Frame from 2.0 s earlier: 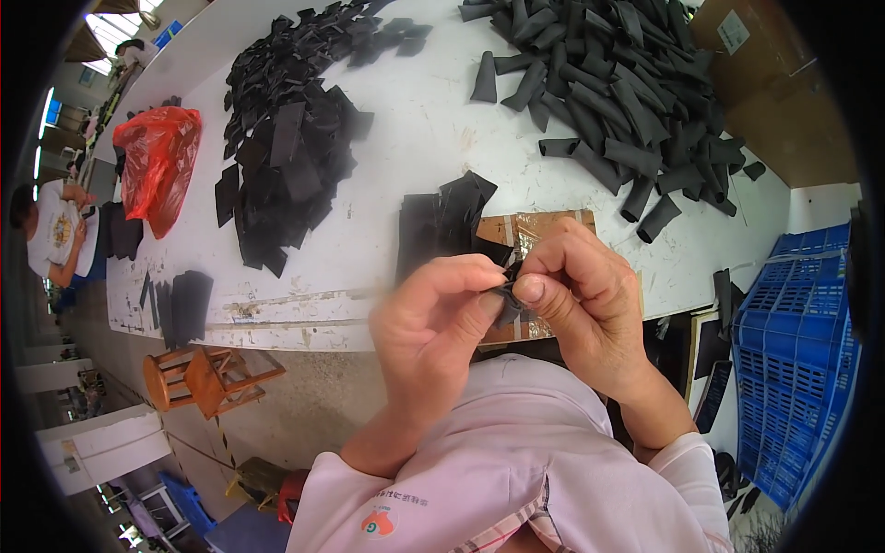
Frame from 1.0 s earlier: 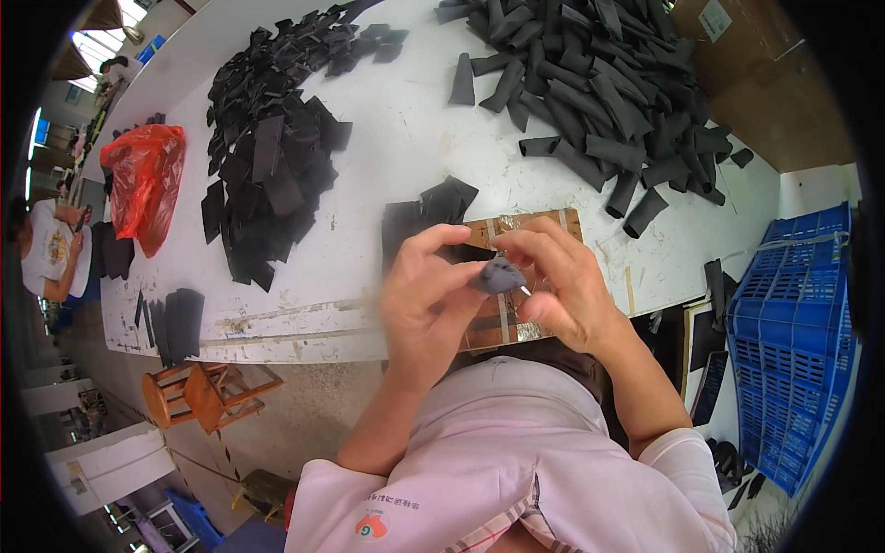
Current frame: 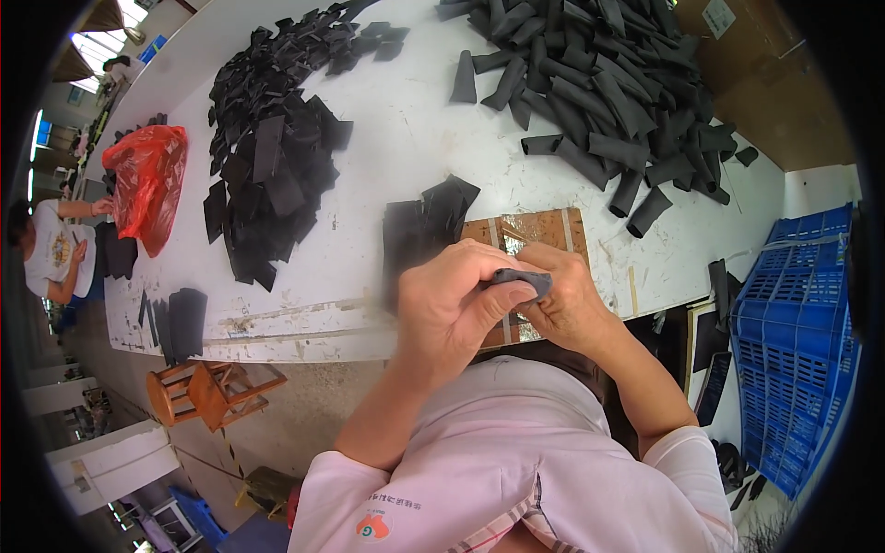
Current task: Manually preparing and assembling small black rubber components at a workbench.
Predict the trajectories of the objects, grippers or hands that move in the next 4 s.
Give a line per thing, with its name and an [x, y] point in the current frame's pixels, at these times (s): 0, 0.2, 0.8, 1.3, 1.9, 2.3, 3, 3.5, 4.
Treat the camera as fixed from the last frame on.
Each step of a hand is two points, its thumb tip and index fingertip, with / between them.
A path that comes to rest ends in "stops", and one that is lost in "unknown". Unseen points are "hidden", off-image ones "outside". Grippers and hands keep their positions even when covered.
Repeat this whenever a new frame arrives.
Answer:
black rubber sleeve 1: [517, 282] [505, 268] [477, 292] hidden hidden hidden hidden hidden hidden
black rubber sleeve 2: hidden hidden hidden [399, 277] [452, 329] [492, 310] [492, 312] [490, 302] [486, 318]
left hand: [525, 287]/[516, 278] [520, 275]/[507, 271] [432, 282]/[450, 273] [404, 296]/[380, 280] [416, 331]/[422, 312] [456, 326]/[452, 312] [485, 323]/[481, 320] [479, 310]/[472, 295] [475, 335]/[477, 301]
right hand: [499, 293]/[505, 282] [491, 293]/[499, 284] [493, 306]/[517, 297] [557, 239]/[532, 264] [452, 349]/[454, 316] [489, 317]/[502, 312] [501, 331]/[505, 314] [499, 323]/[505, 301] [501, 317]/[503, 308]

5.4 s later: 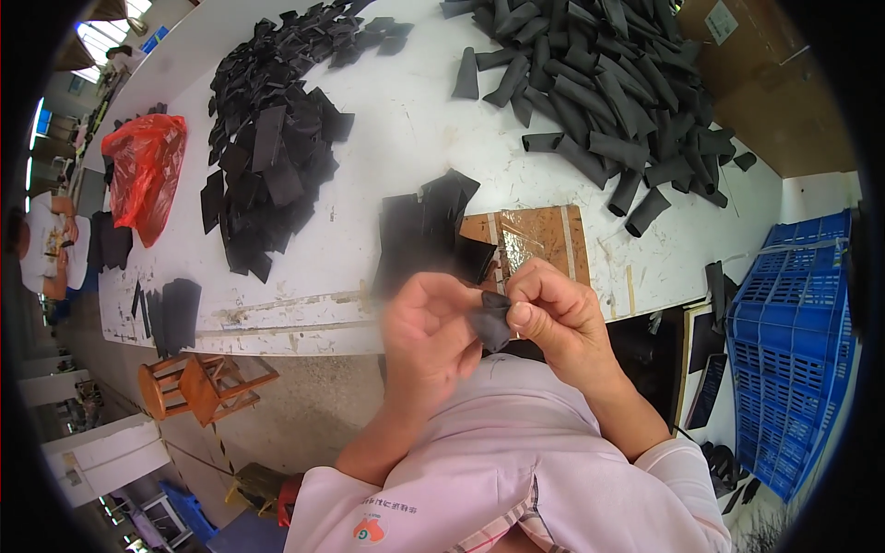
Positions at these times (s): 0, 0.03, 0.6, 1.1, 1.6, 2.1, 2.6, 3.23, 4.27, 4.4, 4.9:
black rubber sleeve 2: [492, 321] [493, 327] [470, 260] [486, 266] [480, 261] [495, 276] [493, 270] [466, 282] hidden hidden hidden
left hand: [473, 316]/[461, 298] [471, 319]/[460, 296] [433, 245]/[464, 214] [462, 268]/[457, 230] [479, 290]/[472, 253] [505, 273]/[492, 259] [501, 275]/[497, 255] [439, 280]/[441, 271] [411, 321]/[410, 310] [424, 313]/[416, 297] [463, 316]/[461, 313]
right hand: [511, 308]/[517, 319] [513, 307]/[519, 319] [489, 233]/[497, 263] [496, 241]/[504, 257] [489, 294]/[508, 278] [494, 287]/[507, 279] [488, 288]/[506, 280] [481, 302]/[514, 292] [446, 328]/[450, 323] [450, 323]/[461, 317] [491, 317]/[497, 311]

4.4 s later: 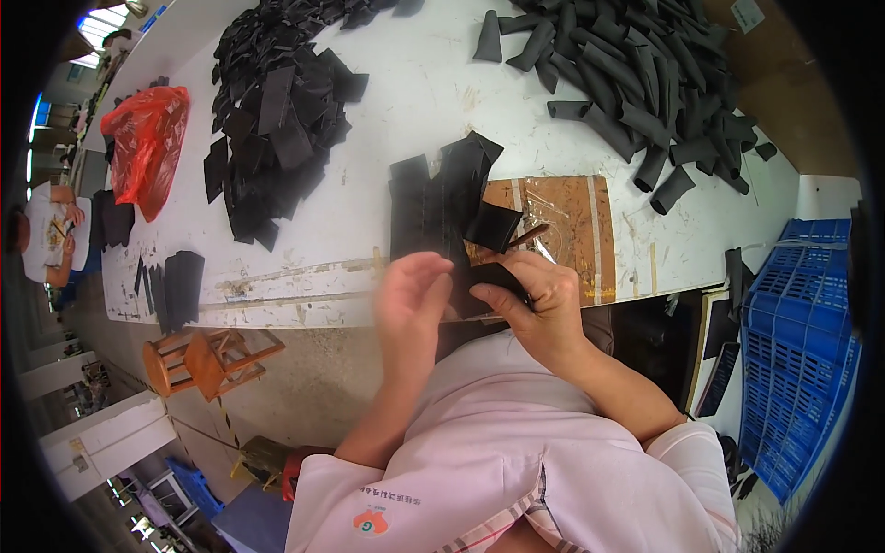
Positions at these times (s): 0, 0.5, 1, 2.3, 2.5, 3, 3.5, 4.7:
black rubber sleeve 3: [498, 282] [502, 274] [499, 272] [499, 280] [526, 332] [533, 292] [515, 301] [508, 233]
left hand: [450, 281]/[442, 264] [494, 286]/[491, 282] [493, 282]/[492, 280] [478, 277]/[477, 256] [498, 333]/[508, 300] [510, 290]/[508, 269] [490, 288]/[472, 247] [471, 206]/[496, 169]
right hand: [478, 292]/[490, 287] [519, 289]/[527, 282] [511, 293]/[515, 280] [517, 275]/[527, 290] [535, 298]/[538, 309] [539, 293]/[531, 311] [526, 292]/[540, 297] [524, 192]/[532, 228]

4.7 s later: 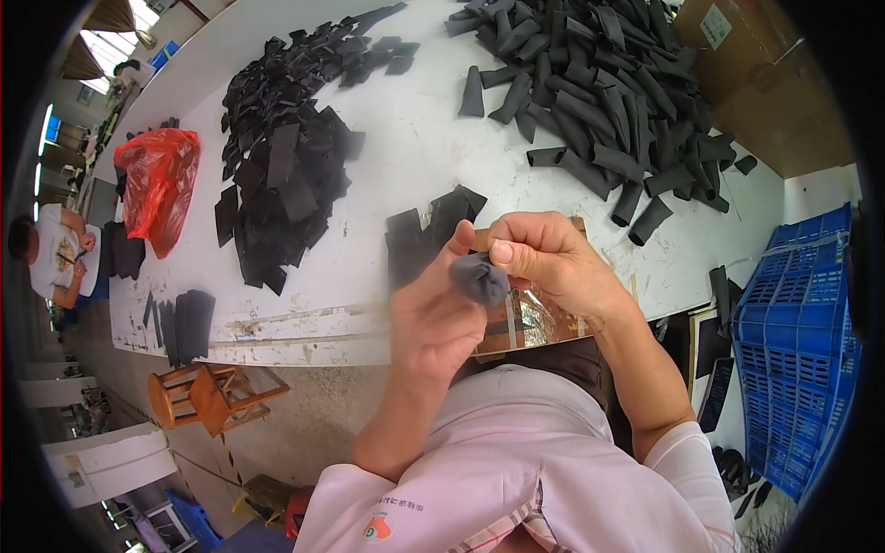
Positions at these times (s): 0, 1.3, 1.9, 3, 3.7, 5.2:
black rubber sleeve 3: [480, 278] [490, 275] [477, 275] [473, 295] hidden hidden
black rubber sleeve 4: hidden hidden hidden hidden [392, 263] [478, 319]
left hand: [448, 256]/[468, 222] [490, 283]/[471, 249] [509, 290]/[504, 270] [429, 283]/[441, 276] [380, 276]/[375, 269] [480, 329]/[475, 322]
right hand: [490, 242]/[502, 273] [497, 248]/[497, 263] [492, 296]/[511, 287] [483, 306]/[512, 299] [472, 339]/[481, 333] [486, 331]/[492, 314]

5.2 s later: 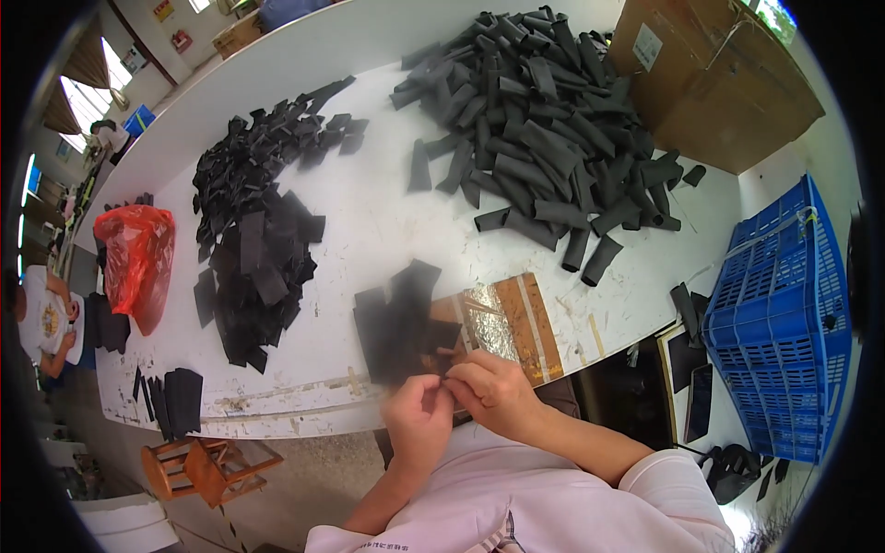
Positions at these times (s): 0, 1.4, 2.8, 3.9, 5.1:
black rubber sleeve 4: [442, 379] [470, 387] [449, 355] [431, 346] [430, 269]
left hand: [446, 387]/[440, 382] [455, 395]/[455, 367] [436, 350]/[425, 330] [435, 362]/[427, 339] [374, 347]/[365, 342]
right hand: [451, 388]/[454, 373] [469, 366]/[468, 377] [446, 330]/[458, 343] [451, 363]/[471, 353] [454, 300]/[475, 320]

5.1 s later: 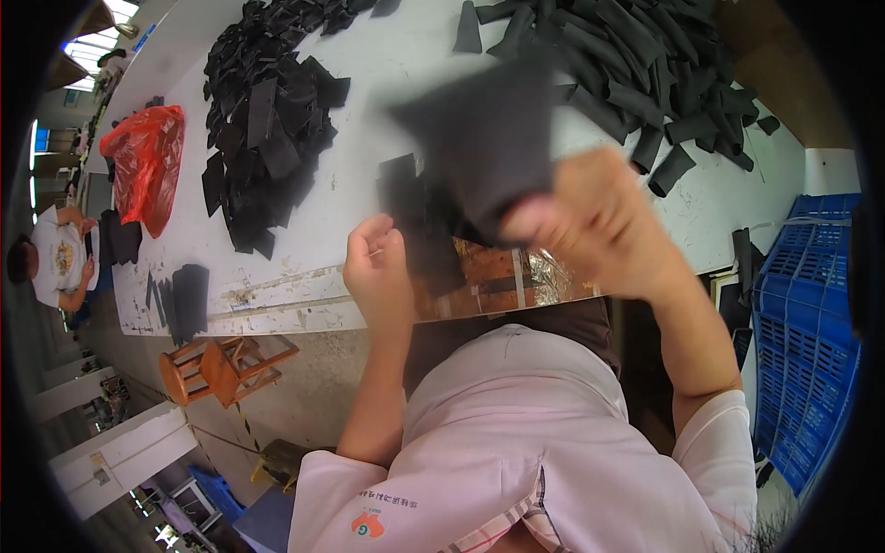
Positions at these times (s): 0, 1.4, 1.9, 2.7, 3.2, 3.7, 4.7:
black rubber sleeve 4: [484, 138] [591, 49] stops
black rubber sleeve 5: hidden [490, 290] [485, 247] [501, 331] [502, 295] [500, 229] [481, 234]
left hand: [403, 228]/[393, 222] [469, 289]/[469, 284] [470, 300]/[459, 273] [496, 340]/[497, 262] [477, 289]/[465, 265] [462, 217]/[497, 179] [451, 247]/[449, 225]
right hand: [530, 167]/[548, 205] [506, 304]/[512, 283] [509, 288]/[512, 272] [521, 298]/[521, 308] [514, 287]/[527, 281] [519, 199]/[530, 235] [503, 253]/[531, 242]

